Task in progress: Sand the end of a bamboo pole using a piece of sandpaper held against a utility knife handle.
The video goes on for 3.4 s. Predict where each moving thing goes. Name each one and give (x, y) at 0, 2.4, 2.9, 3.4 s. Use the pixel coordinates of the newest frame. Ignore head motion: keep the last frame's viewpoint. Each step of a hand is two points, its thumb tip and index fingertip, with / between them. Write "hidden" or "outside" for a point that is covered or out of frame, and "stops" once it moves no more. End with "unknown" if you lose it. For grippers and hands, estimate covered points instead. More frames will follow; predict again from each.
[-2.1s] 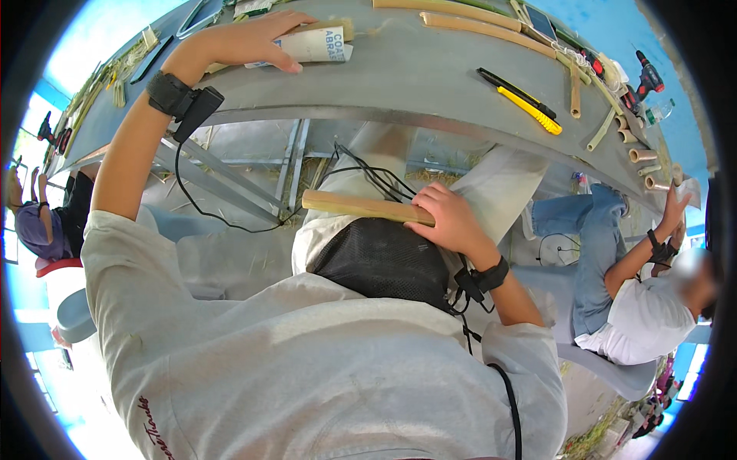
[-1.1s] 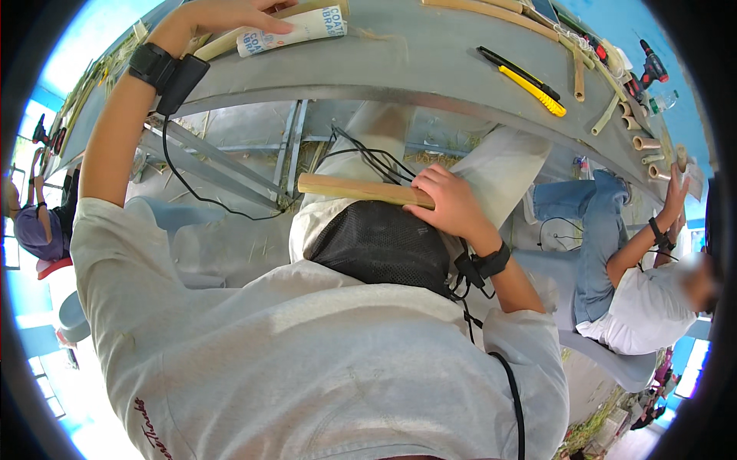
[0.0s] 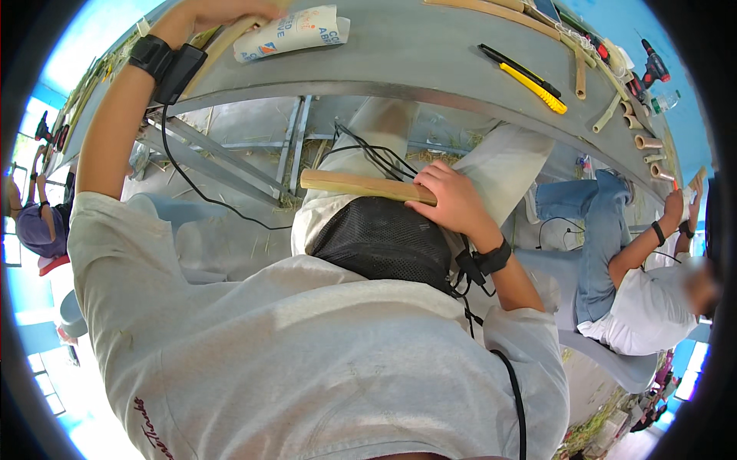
tan bamboo pole: (371, 187) (408, 145) stops
pale green bamboo stick: (233, 34) (269, 29) stops
left hand: (276, 18)/(270, 12) (254, 105)/outside (220, 130)/outside unknown

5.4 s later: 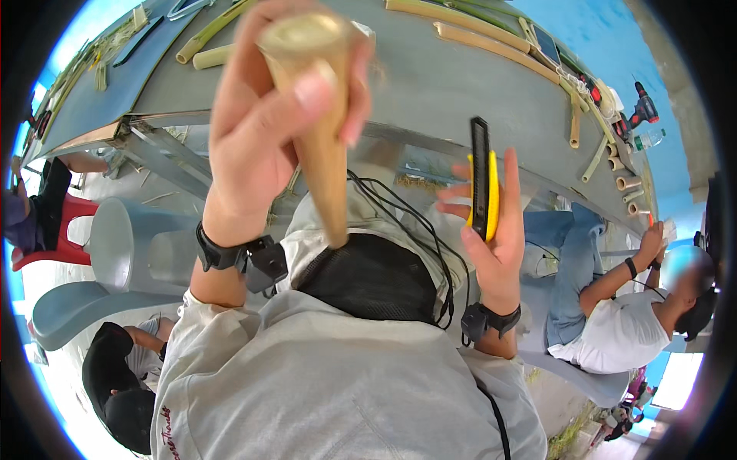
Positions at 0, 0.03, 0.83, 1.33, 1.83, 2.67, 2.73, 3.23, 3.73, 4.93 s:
tan bamboo pole: (320, 138) (323, 137) (390, 172) (344, 174) (323, 162) (324, 175) (324, 174) (323, 173) (328, 168) (342, 164)
yellow and black utility knife: (483, 184) (481, 181) (461, 180) (476, 166) (385, 174) (390, 181) (389, 182) (387, 180) (385, 181) (395, 187)
left hand: (318, 87)/(341, 34) (315, 71)/(341, 22) (442, 173)/(443, 130) (394, 161)/(391, 120) (386, 147)/(369, 142) (386, 138)/(373, 136) (386, 138)/(372, 137) (382, 137)/(367, 136) (389, 147)/(374, 142) (398, 199)/(380, 125)
right hand: (466, 222)/(506, 146) (470, 218)/(511, 148) (475, 199)/(450, 165) (456, 205)/(455, 150) (443, 243)/(444, 190) (489, 410)/(525, 387) (491, 415)/(527, 389) (496, 424)/(530, 381) (418, 179)/(437, 138) (381, 211)/(389, 175)

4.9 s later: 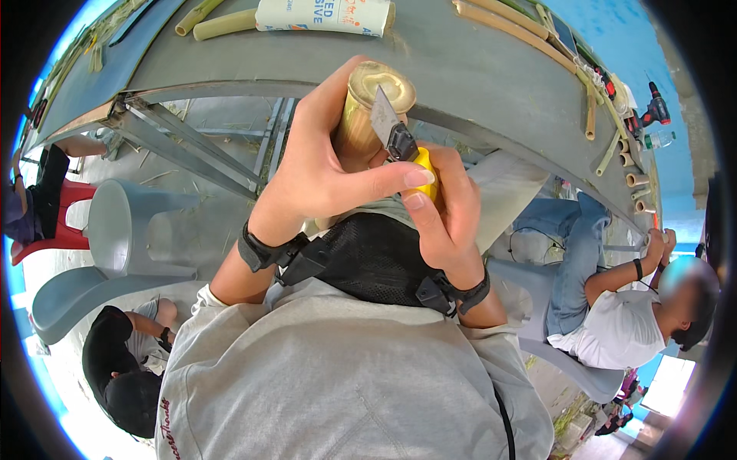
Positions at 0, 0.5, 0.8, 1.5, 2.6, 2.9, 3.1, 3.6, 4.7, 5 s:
tan bamboo pole: (357, 140) (351, 148) (357, 155) (349, 146) (343, 145) (342, 154) (337, 154) stops
yellow and black utility knife: (417, 167) (415, 169) (432, 143) (410, 163) (406, 157) (401, 162) (399, 161) (420, 138) (398, 153) (401, 145)
left hand: (420, 181)/(401, 100) (410, 200)/(391, 116) (428, 172)/(392, 121) (411, 191)/(392, 116) (409, 185)/(383, 110) (408, 197)/(384, 127) (404, 201)/(380, 127) (412, 175)/(371, 119) (403, 190)/(377, 117) (409, 174)/(375, 116)
right hand: (398, 192)/(407, 154) (391, 196)/(406, 151) (415, 165)/(422, 136) (385, 185)/(400, 155) (382, 182)/(399, 149) (373, 185)/(394, 153) (374, 189)/(391, 154) (390, 156)/(400, 128) (377, 180)/(387, 145) (379, 162)/(392, 128)

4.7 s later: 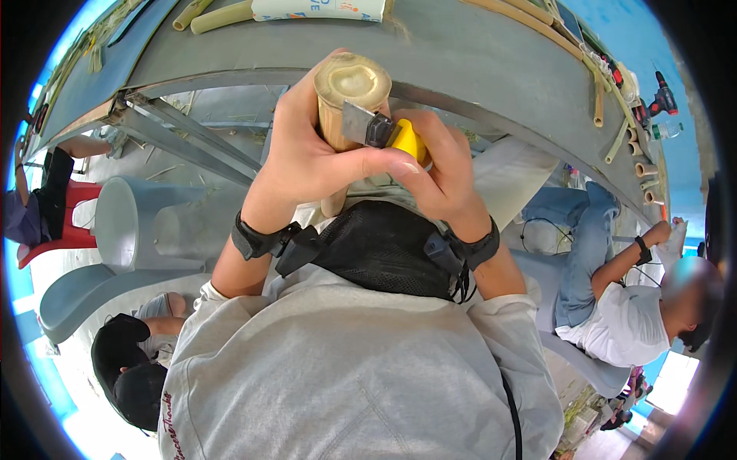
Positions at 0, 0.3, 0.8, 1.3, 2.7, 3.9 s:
tan bamboo pole: (337, 136) (338, 133) (310, 121) (441, 120) (303, 104) (291, 113)
yellow and black utility knife: (402, 138) (405, 129) (442, 109) (502, 118) (367, 130) (348, 131)
left hand: (407, 175)/(379, 100) (413, 158)/(377, 100) (356, 97)/(334, 65) (458, 85)/(456, 55) (361, 93)/(327, 96) (345, 111)/(307, 94)
right hand: (380, 165)/(391, 129) (383, 147)/(395, 112) (418, 130)/(421, 111) (481, 130)/(493, 105) (346, 161)/(366, 118) (325, 161)/(338, 121)

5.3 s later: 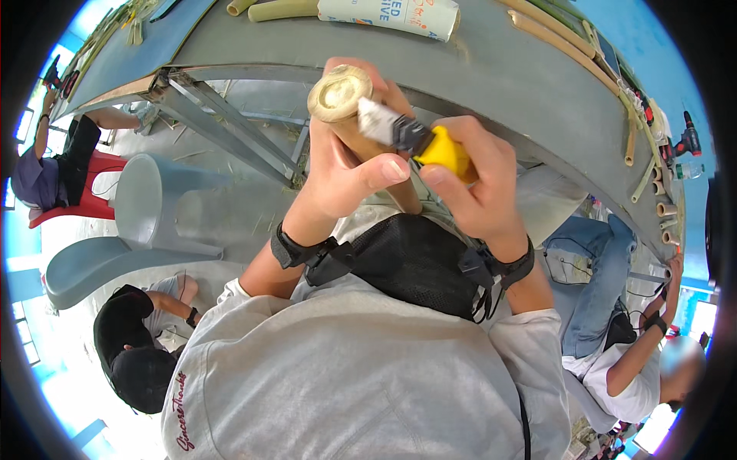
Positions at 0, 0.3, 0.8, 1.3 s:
tan bamboo pole: (366, 144) (385, 136) (400, 112) (417, 149)
yellow and black utility knife: (436, 148) (432, 145) (497, 142) (525, 146)
left hand: (413, 169)/(375, 84) (426, 160)/(380, 75) (427, 111)/(403, 38) (467, 125)/(484, 84)
right hand: (416, 169)/(431, 137) (405, 174)/(426, 138) (464, 165)/(490, 127) (500, 155)/(516, 121)

